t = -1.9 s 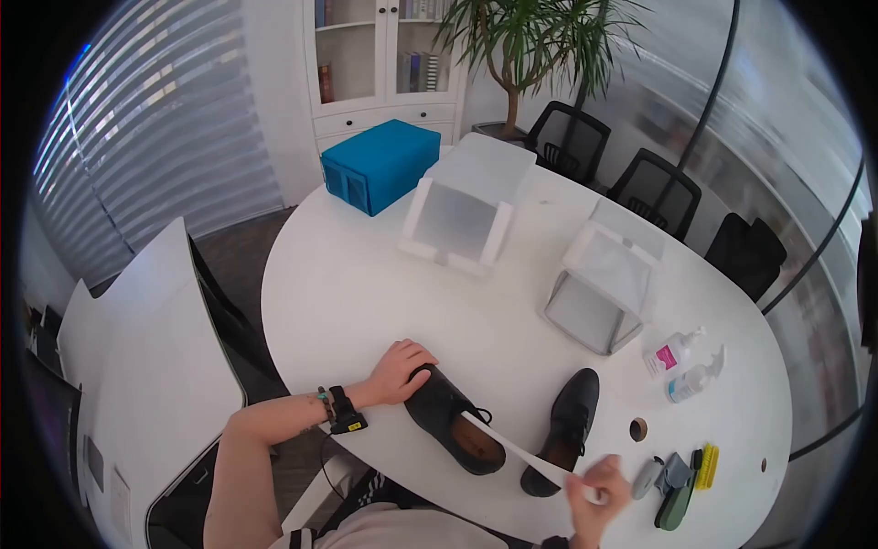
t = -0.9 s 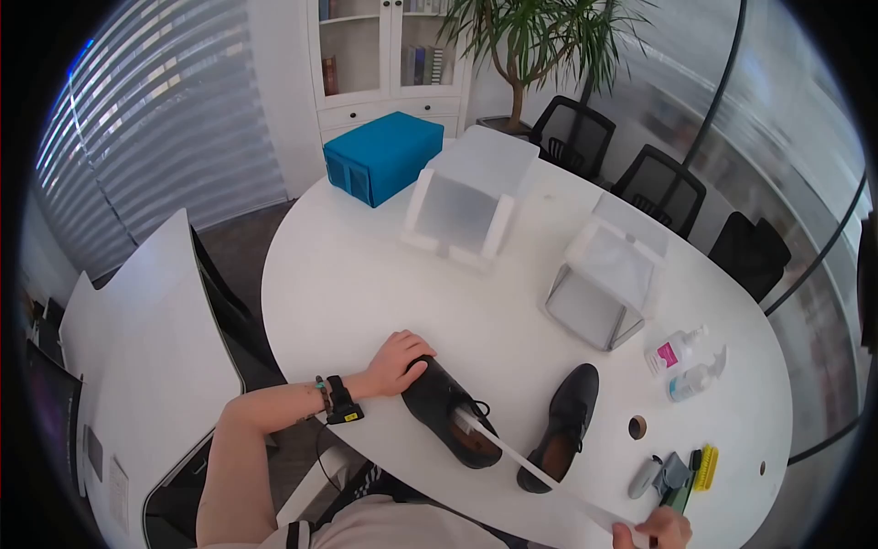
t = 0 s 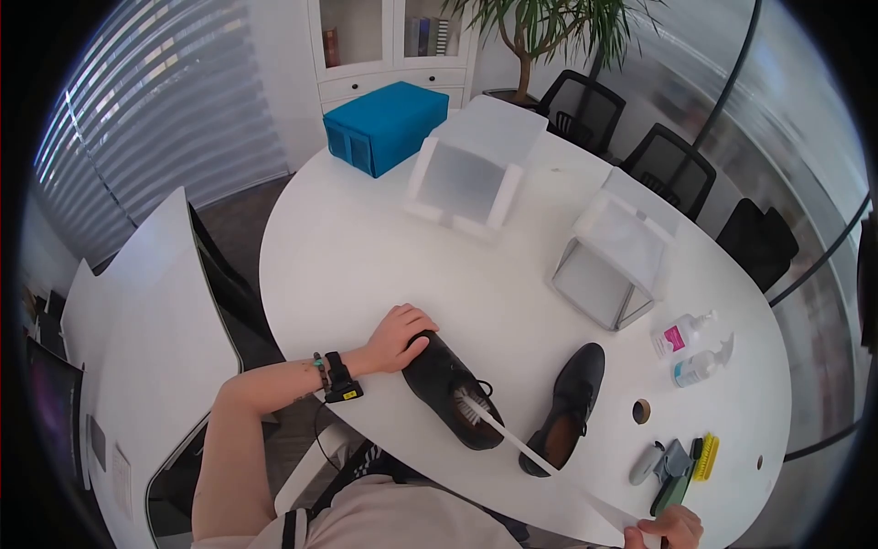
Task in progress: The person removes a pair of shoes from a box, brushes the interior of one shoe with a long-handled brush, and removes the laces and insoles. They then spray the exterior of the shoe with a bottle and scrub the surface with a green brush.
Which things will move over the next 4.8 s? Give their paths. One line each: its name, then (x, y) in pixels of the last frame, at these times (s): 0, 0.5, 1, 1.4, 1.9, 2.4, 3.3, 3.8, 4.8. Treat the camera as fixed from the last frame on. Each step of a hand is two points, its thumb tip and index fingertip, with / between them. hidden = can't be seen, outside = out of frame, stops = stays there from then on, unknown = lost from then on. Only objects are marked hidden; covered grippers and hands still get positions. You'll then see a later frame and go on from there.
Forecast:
black leather shoe: (451, 390) (452, 390) (450, 389) (452, 391) (451, 391) (453, 390) (454, 391) (450, 387) (430, 367)
long-handled white brush: (551, 469) (549, 455) (524, 445) (553, 462) (524, 440) (500, 438) (552, 449) (503, 431) (645, 406)
left hand: (427, 340)/(434, 331) (426, 340)/(433, 330) (427, 341)/(434, 331) (427, 341)/(434, 331) (427, 342)/(434, 331) (427, 340)/(434, 330) (425, 338)/(432, 329) (433, 338)/(435, 330) (432, 359)/(469, 349)
right hand: (623, 523)/(638, 527) (654, 496)/(641, 493) (610, 500)/(597, 482) (694, 507)/(649, 499) (615, 471)/(605, 481) (535, 484)/(545, 481) (623, 491)/(629, 482) (540, 472)/(545, 461) (623, 505)/(632, 482)

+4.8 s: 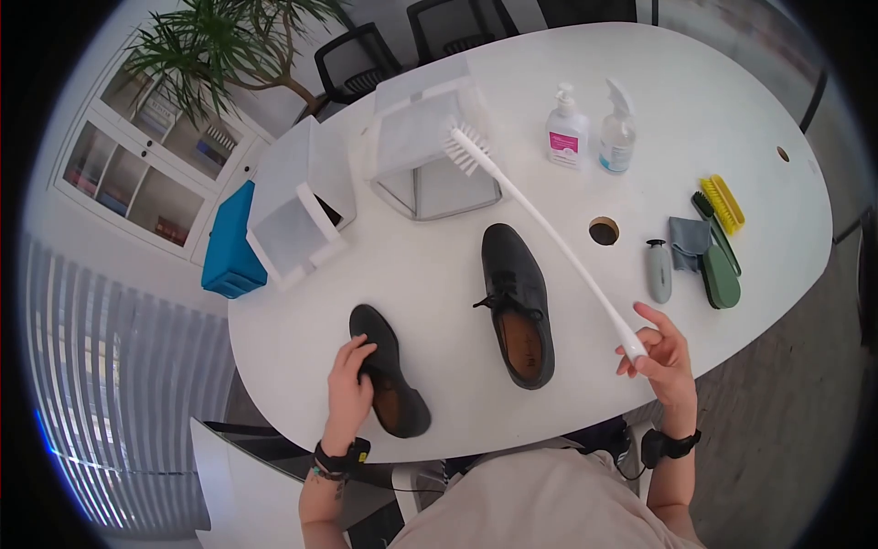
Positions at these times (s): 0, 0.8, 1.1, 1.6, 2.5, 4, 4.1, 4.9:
black leather shoe: (388, 373) (368, 316) stops
black leather shoe: (516, 305) (516, 305) (507, 314) (480, 340) (497, 326) (489, 324) stops
long-handled white brush: (560, 240) (561, 254) (566, 276) (582, 365) (543, 323) (534, 330) (523, 333) (564, 304)
left hand: (359, 376)/(372, 346) (510, 326)/(519, 284) (480, 313)/(488, 291) (473, 343)/(454, 344) (458, 365)/(471, 308) (450, 362)/(432, 307) stops
right hand: (638, 354)/(630, 321) (618, 344)/(616, 318) (653, 357)/(652, 327) (705, 387)/(690, 363) (627, 323)/(598, 309) (598, 337)/(578, 322) (580, 346)/(561, 330) (688, 315)/(662, 285)

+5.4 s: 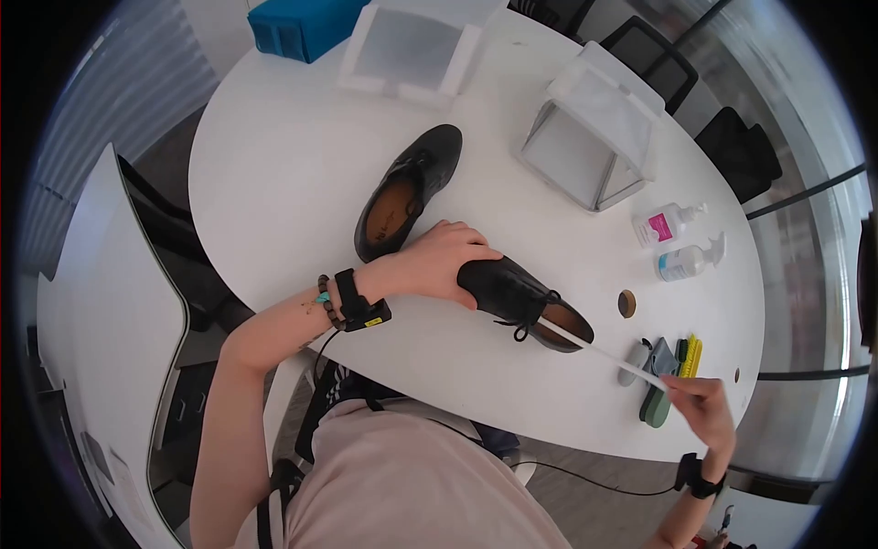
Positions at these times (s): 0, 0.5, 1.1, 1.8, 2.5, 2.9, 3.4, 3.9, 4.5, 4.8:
long-handled white brush: (594, 350) (591, 352) (622, 362) (577, 349) (569, 346) (567, 345) (585, 333) (603, 343) (610, 353) (630, 373)
left hand: (469, 307)/(497, 257) (467, 310)/(500, 253) (468, 311)/(501, 255) (468, 313)/(502, 257) (471, 311)/(500, 256) (471, 313)/(501, 256) (468, 314)/(502, 252) (471, 312)/(500, 238) (470, 312)/(502, 247) (470, 312)/(498, 249)
right hand: (674, 397)/(668, 382) (675, 393)/(667, 379) (702, 388)/(690, 383) (644, 383)/(630, 381) (605, 402)/(606, 373) (612, 393)/(607, 371) (642, 386)/(647, 366) (653, 385)/(662, 378) (681, 418)/(675, 398) (711, 442)/(712, 418)

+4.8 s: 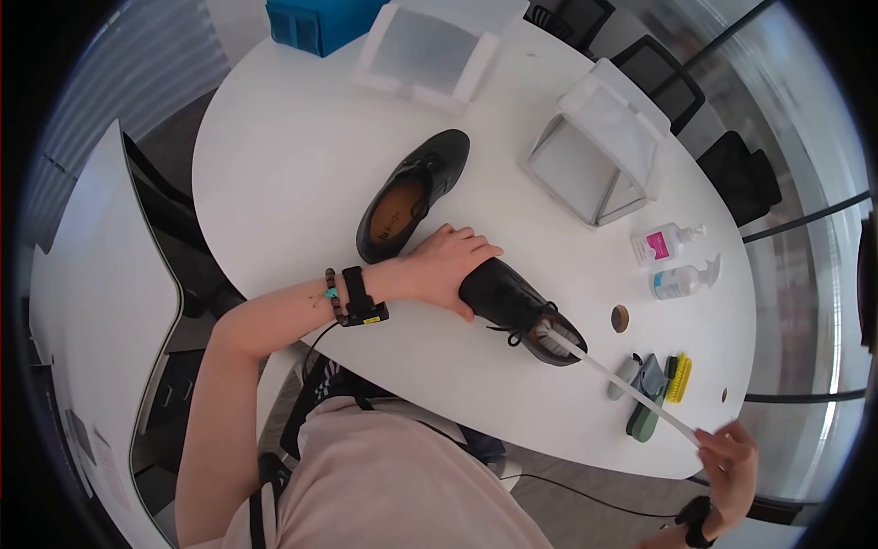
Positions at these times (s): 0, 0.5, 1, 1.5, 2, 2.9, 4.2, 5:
long-handled white brush: (621, 384) (573, 351) (581, 350) (587, 358) (597, 350) (605, 354) (630, 381) (601, 360)
right hand: (699, 455)/(701, 431) (635, 400)/(628, 379) (633, 399)/(630, 377) (646, 415)/(647, 393) (654, 413)/(659, 389) (654, 416)/(661, 394) (682, 459)/(694, 442) (667, 416)/(666, 393)

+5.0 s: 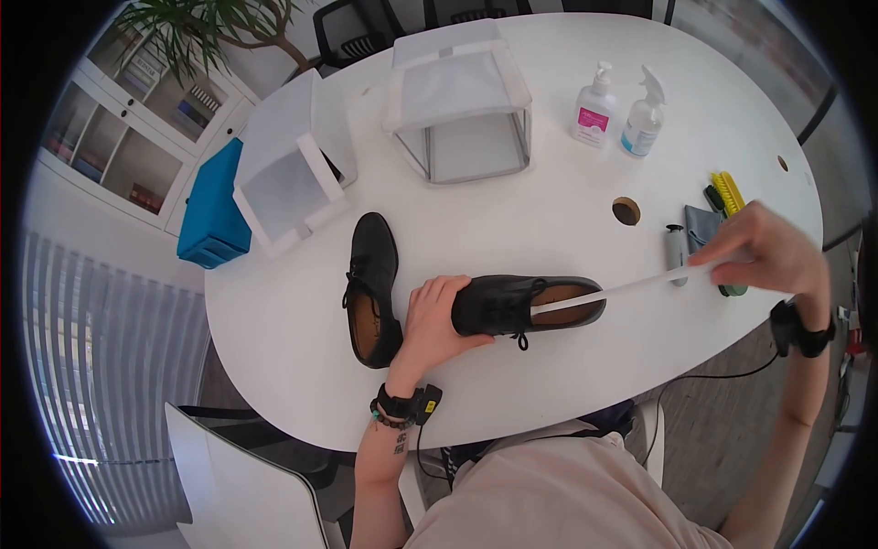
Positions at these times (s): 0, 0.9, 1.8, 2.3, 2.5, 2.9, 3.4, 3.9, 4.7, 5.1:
long-handled white brush: (605, 294) (637, 280) (602, 290) (601, 285) (595, 302) (620, 298) (669, 285) (626, 283) (599, 284) (604, 285)
right hand: (718, 284)/(697, 264) (760, 261)/(736, 245) (686, 290)/(684, 271) (681, 294)/(664, 271) (672, 308)/(656, 290) (713, 295)/(697, 282) (790, 279)/(773, 259) (727, 296)/(710, 268) (665, 296)/(655, 271) (677, 297)/(672, 272)

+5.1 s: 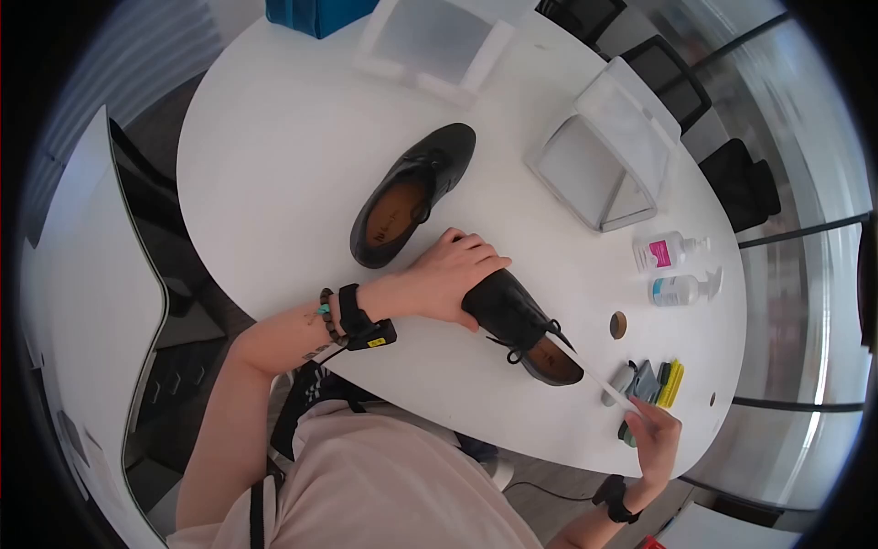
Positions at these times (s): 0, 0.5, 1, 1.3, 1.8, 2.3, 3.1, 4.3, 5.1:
black leather shoe: (413, 192) (413, 192) (413, 192) (413, 192) (413, 192) (413, 192) (442, 218) (520, 283) (520, 283)
black leather shoe: (519, 324) (522, 322) (523, 326) (522, 325) (523, 326) (527, 336) (565, 311) (568, 359) (569, 363)
long-handled white brush: (583, 365) (598, 409) (682, 418) (664, 397) (650, 364) (662, 348) stops
left hand: (471, 326)/(508, 264) (474, 326)/(511, 271) (474, 326)/(517, 273) (473, 326)/(516, 273) (475, 327)/(517, 273) (473, 326)/(519, 281) (421, 316)/(420, 292) (538, 380)/(570, 354) (549, 342)/(552, 339)
right hand: (625, 417)/(634, 399) (654, 476)/(664, 457) (652, 483)/(651, 471) (651, 452)/(652, 449) (638, 427)/(643, 418) (559, 418)/(571, 397) (544, 372)/(556, 375) (567, 387)/(590, 372) (565, 379)/(578, 372)

